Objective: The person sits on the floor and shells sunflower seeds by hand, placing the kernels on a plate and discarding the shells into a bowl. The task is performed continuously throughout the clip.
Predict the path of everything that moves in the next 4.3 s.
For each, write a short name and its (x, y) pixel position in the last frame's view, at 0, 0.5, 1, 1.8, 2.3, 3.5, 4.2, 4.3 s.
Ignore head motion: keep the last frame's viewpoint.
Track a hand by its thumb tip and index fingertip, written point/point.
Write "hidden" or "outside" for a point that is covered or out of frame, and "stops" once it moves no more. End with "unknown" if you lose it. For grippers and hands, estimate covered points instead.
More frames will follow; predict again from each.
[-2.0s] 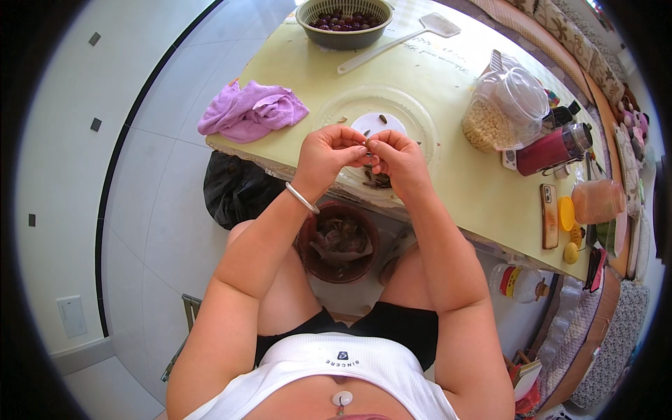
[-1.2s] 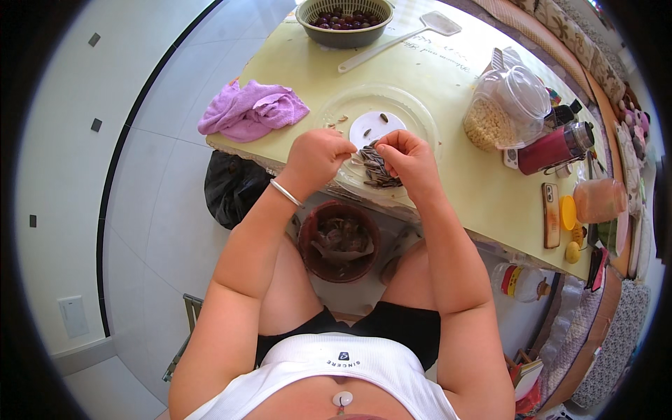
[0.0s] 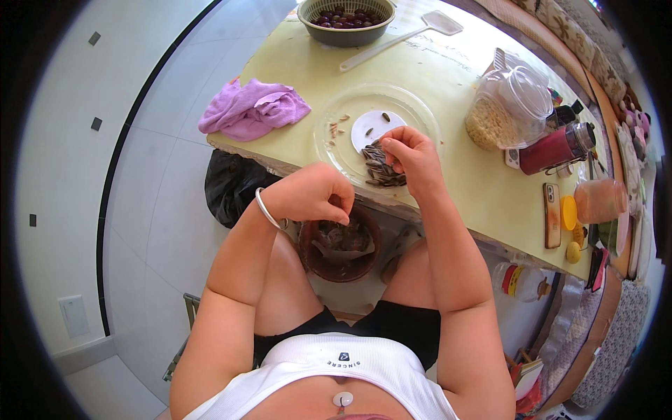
striped sunflower seed: hidden hidden (373, 159) (368, 142) (373, 141) (369, 144) (350, 211) (349, 215)
left hand: (344, 224)/(340, 214) (360, 203)/(359, 199) (366, 163)/(368, 158) (363, 141)/(365, 133) (366, 149)/(372, 139) (364, 149)/(365, 136) (333, 126)/(335, 121) (334, 125)/(335, 120)
right hand: (383, 139)/(384, 141) (382, 140)/(382, 141) (385, 138)/(385, 140) (375, 147)/(371, 146) (374, 142)/(371, 144) (376, 145)/(376, 146) (355, 205)/(348, 202) (355, 210)/(348, 207)

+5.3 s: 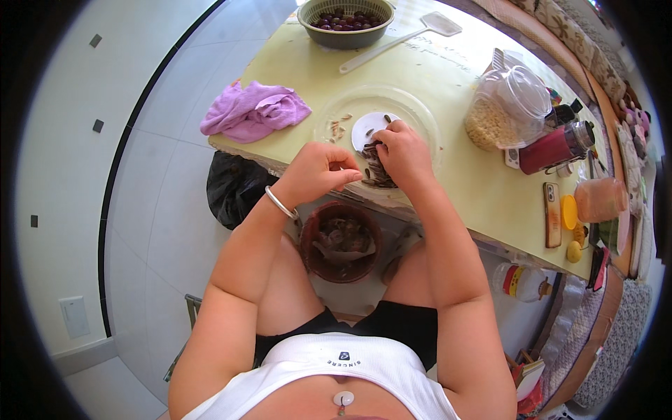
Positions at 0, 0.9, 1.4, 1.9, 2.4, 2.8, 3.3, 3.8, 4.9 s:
striped sunflower seed: (373, 144) (368, 142) (369, 145) (368, 147) (364, 150) (369, 157) hidden hidden hidden
left hand: (357, 176)/(354, 176) (361, 149)/(367, 139) (365, 155)/(369, 146) (365, 153)/(367, 140) (362, 149)/(366, 144) (348, 169)/(353, 166) (335, 184)/(340, 179) (348, 144)/(346, 139) (369, 153)/(375, 140)
right hand: (380, 145)/(378, 139) (369, 145)/(367, 146) (371, 148)/(370, 151) (375, 149)/(373, 150) (370, 149)/(369, 151) (375, 159)/(374, 160) (364, 206)/(358, 202) (395, 152)/(391, 144) (381, 151)/(379, 146)

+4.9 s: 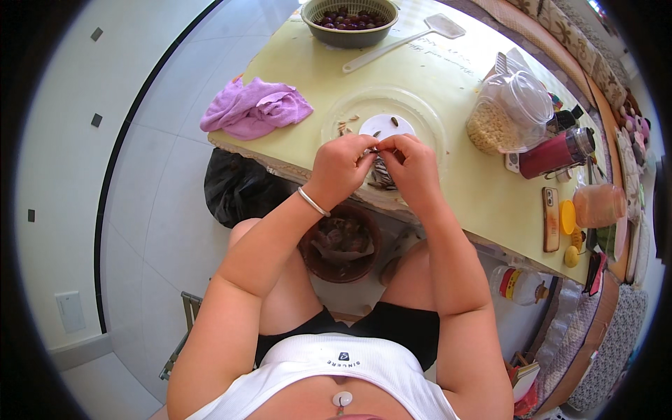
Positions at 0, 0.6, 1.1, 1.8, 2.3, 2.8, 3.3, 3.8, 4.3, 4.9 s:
striped sunflower seed: (375, 149) (380, 145) (373, 148) (374, 150) (373, 153) (372, 155) (379, 154) (377, 155) (381, 165) hidden
left hand: (372, 153)/(378, 140) (375, 154)/(380, 143) (371, 158)/(377, 145) (374, 156)/(375, 143) (372, 158)/(376, 146) (368, 156)/(370, 148) (365, 145)/(366, 141) (371, 150)/(375, 145) (357, 137)/(360, 136) (361, 151)/(367, 143)
right hand: (383, 151)/(382, 146) (380, 147)/(379, 150) (381, 152)/(380, 153) (380, 148)/(380, 152) (377, 152)/(377, 154) (376, 153)/(377, 155) (386, 151)/(381, 149) (382, 155)/(371, 147) (377, 149)/(372, 152) (347, 257)/(333, 245)

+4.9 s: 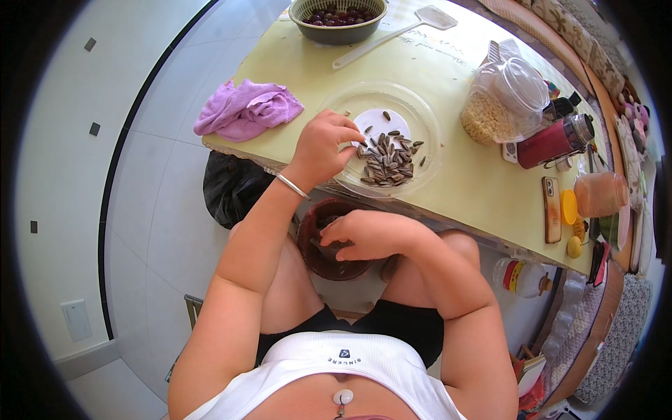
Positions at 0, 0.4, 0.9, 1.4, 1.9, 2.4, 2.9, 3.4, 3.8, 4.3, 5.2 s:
striped sunflower seed: hidden (368, 154) (371, 141) (369, 141) (366, 143) (362, 146) (367, 146) (358, 145) (357, 152) hidden hidden
left hand: (353, 148)/(358, 139) (364, 154)/(366, 145) (364, 141)/(368, 133) (364, 149)/(369, 139) (362, 155)/(366, 144) (362, 152)/(367, 139) (357, 144)/(360, 133) (356, 142)/(360, 137) (331, 122)/(331, 119) (330, 139)/(332, 133) (341, 125)/(344, 124)
right hand: (342, 255)/(328, 243) (363, 188)/(363, 191) (370, 146)/(367, 146) (371, 141)/(369, 145) (367, 149)/(367, 152) (369, 147)/(368, 147) (378, 144)/(376, 142) (366, 145)/(361, 140) (363, 159)/(357, 154) (341, 247)/(330, 236) (379, 137)/(373, 137)

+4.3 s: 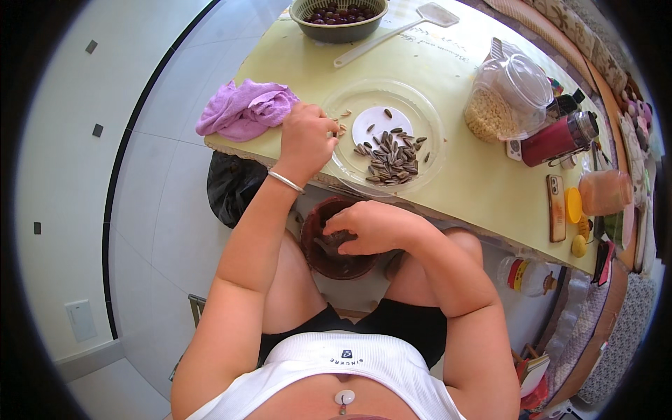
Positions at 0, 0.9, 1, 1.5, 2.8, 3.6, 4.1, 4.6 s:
left hand: (332, 138)/(335, 131) (343, 124)/(346, 122) (346, 133)/(351, 130) (348, 179)/(347, 173) (329, 150)/(330, 146) (321, 150)/(331, 148) (329, 155)/(345, 147) (336, 147)/(349, 140)
right hand: (344, 247)/(333, 235) (382, 135)/(376, 135) (383, 136)/(377, 135) (381, 136)/(376, 135) (367, 165)/(356, 166) (365, 160)/(350, 152) (377, 144)/(371, 140) (405, 128)/(402, 125)

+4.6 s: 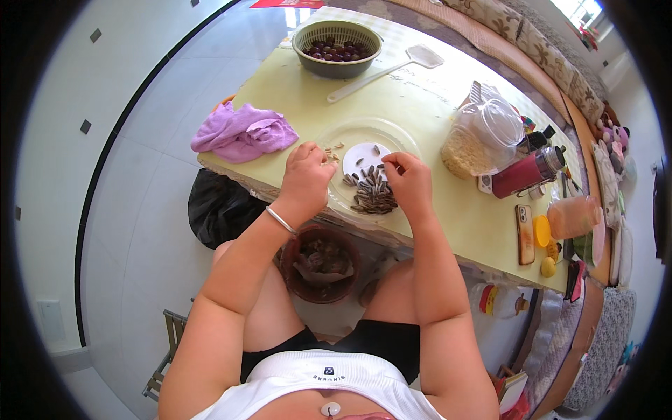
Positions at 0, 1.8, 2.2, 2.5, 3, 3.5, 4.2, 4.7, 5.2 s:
striped sunflower seed: hidden hidden (358, 187) (361, 168) (360, 162) (359, 164) (357, 166) stops
left hand: (325, 177)/(337, 171) (370, 195)/(370, 192) (355, 189)/(360, 182) (357, 168)/(358, 162) (354, 170)/(359, 161) (354, 175)/(356, 166) (355, 171)/(358, 160) (352, 160)/(349, 155) (344, 154)/(344, 151)
right hand: (388, 164)/(386, 160) (390, 172)/(389, 169) (378, 171)/(376, 169) (362, 171)/(359, 171) (361, 165)/(359, 167) (358, 169)/(359, 173) (361, 165)/(364, 168) (370, 164)/(365, 160) (371, 160)/(359, 160)

